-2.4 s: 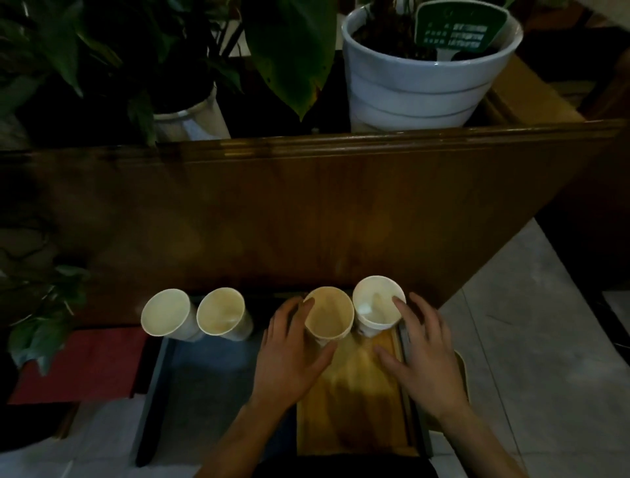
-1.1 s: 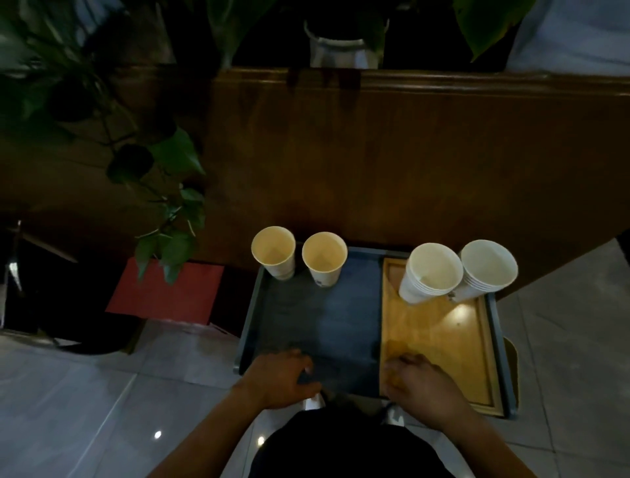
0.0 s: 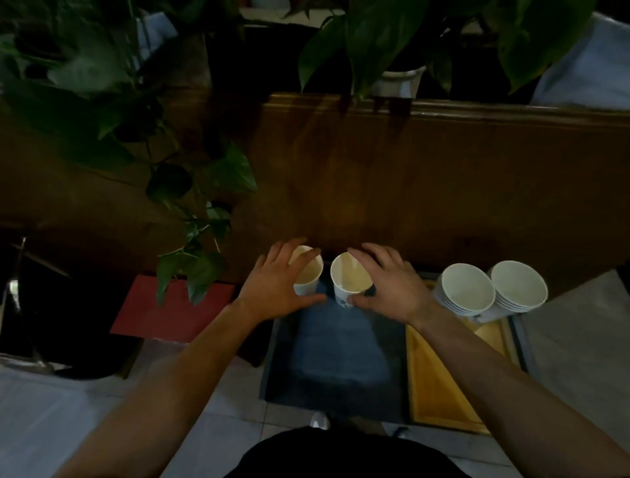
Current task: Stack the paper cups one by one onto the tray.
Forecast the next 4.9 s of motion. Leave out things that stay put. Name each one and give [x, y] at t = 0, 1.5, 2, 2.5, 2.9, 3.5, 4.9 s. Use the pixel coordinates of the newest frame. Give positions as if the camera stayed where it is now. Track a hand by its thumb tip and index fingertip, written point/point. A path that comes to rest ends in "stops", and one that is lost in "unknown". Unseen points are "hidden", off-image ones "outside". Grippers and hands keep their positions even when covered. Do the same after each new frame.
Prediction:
white paper cup: [307, 270] [309, 278] [316, 313] [356, 354] [406, 368] [493, 329] [492, 272]
white paper cup: [349, 278] [348, 282] [379, 320] [429, 366] [481, 384] [583, 352] [530, 270]
left hand: [323, 297]/[316, 248] [315, 289]/[311, 245] [314, 305]/[301, 268] [353, 336]/[340, 304] [407, 352]/[390, 314] [508, 338]/[492, 283] [515, 289]/[494, 244]
right hand: [349, 298]/[351, 245] [339, 289]/[351, 246] [371, 321]/[382, 277] [428, 373]/[435, 320] [477, 386]/[490, 337] [585, 365]/[598, 304] [519, 285]/[534, 238]

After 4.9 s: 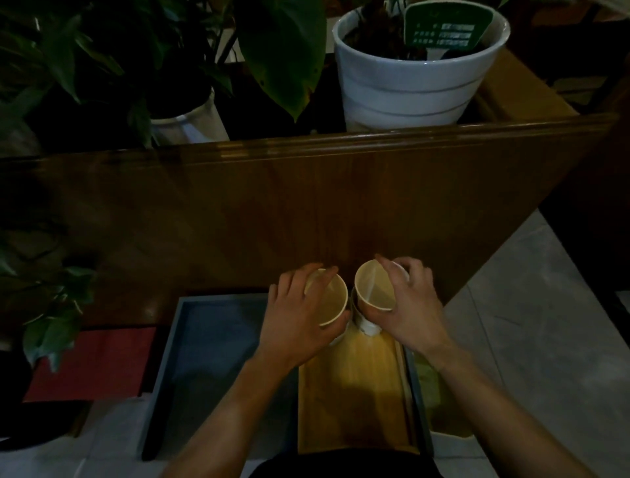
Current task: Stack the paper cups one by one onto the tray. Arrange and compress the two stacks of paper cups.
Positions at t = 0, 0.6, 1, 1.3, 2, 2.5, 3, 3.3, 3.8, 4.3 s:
left hand: [350, 313]/[332, 268] [354, 321]/[337, 280] [356, 322]/[338, 283] [358, 325]/[339, 282] [337, 372]/[293, 324] [322, 450]/[311, 430] [308, 452]/[303, 434] [320, 422]/[311, 397] [351, 350]/[308, 319] [347, 334]/[308, 307]
right hand: [357, 307]/[378, 254] [352, 315]/[373, 265] [354, 319]/[372, 266] [354, 321]/[374, 267] [404, 368]/[417, 332] [402, 440]/[401, 424] [398, 463]/[397, 446] [398, 413]/[399, 396] [387, 348]/[403, 294] [371, 337]/[382, 283]

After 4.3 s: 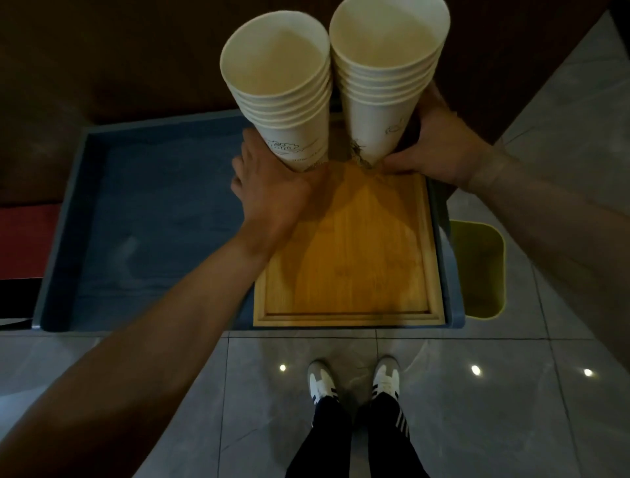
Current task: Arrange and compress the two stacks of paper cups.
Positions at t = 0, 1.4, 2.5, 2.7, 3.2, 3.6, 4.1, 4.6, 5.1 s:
white paper cup: [276, 56] [266, 59] [260, 62] [259, 61] [262, 60] [259, 60] [262, 59] stops
white paper cup: [390, 30] [391, 43] [390, 47] [387, 47] [390, 49] [389, 50] [391, 51] [387, 49] [390, 53]
stack of white paper cups: [287, 110] [279, 111] [275, 115] [274, 114] [276, 116] [274, 114] [277, 114] stops
stack of white paper cups: [381, 93] [381, 104] [380, 107] [377, 107] [381, 109] stops
left hand: [331, 158]/[266, 118] [324, 157]/[261, 109] [320, 169]/[257, 124] [315, 165]/[258, 125] [311, 172]/[268, 118] [326, 167]/[252, 118] [316, 165]/[266, 116] [326, 167]/[266, 115] [317, 168]/[269, 120]
right hand: [372, 165]/[396, 71] [367, 171]/[388, 96] [368, 174]/[406, 76] [362, 170]/[395, 87] [352, 165]/[416, 90] [369, 182]/[420, 82] [359, 171]/[408, 100] [367, 186]/[423, 81] [368, 175]/[396, 96]

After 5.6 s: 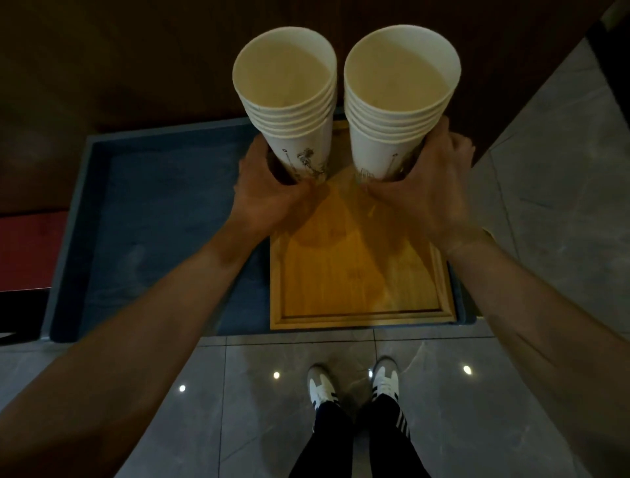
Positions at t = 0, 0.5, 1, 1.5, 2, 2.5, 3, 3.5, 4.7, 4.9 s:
white paper cup: [403, 71] [402, 72] [401, 65] [402, 63] [401, 65] [402, 64] [404, 61] [405, 63] [407, 57] [414, 45]
stack of white paper cups: [391, 125] [389, 127] [389, 121] [389, 119] [389, 120] [390, 120] [392, 118] [393, 119] [393, 114] [400, 102]
left hand: [324, 174]/[292, 132] [326, 175]/[277, 127] [325, 174]/[277, 127] [335, 177]/[268, 123] [331, 170]/[285, 121] [325, 184]/[286, 131] [323, 180]/[280, 131] [320, 187]/[284, 133] [306, 167]/[260, 104] [303, 159]/[257, 100]
right hand: [357, 179]/[421, 114] [378, 188]/[389, 114] [360, 174]/[415, 103] [367, 189]/[417, 94] [369, 183]/[408, 111] [366, 185]/[413, 110] [370, 178]/[405, 105] [370, 180]/[405, 112] [371, 158]/[415, 77] [376, 146]/[423, 66]

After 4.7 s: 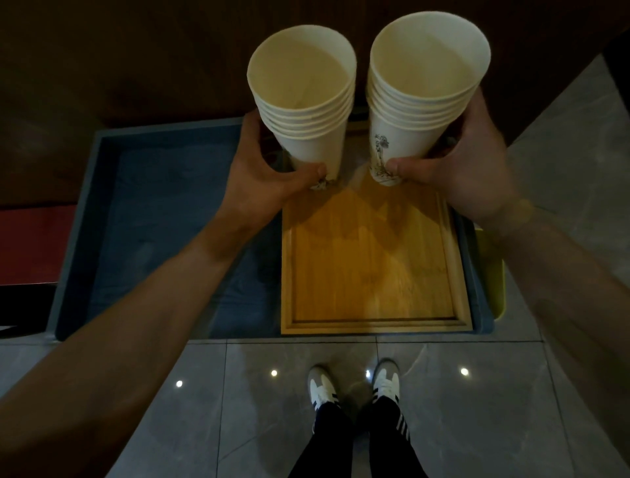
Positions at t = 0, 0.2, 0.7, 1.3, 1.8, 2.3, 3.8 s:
white paper cup: [302, 69] [296, 62] [295, 45] stops
white paper cup: [430, 58] [439, 46] [454, 28] stops
stack of white paper cups: [308, 124] [303, 118] [301, 102] stops
stack of white paper cups: [412, 116] [420, 104] [430, 88] stops
left hand: [322, 168]/[277, 102] [318, 160]/[274, 99] [318, 145]/[273, 90] [318, 145]/[273, 91] [328, 176]/[276, 120] [324, 170]/[282, 126] [324, 166]/[283, 122]
right hand: [390, 161]/[437, 79] [395, 149]/[447, 68] [405, 138]/[464, 56] [404, 138]/[465, 58] [404, 182]/[450, 95] [399, 166]/[444, 96] [396, 162]/[442, 95]

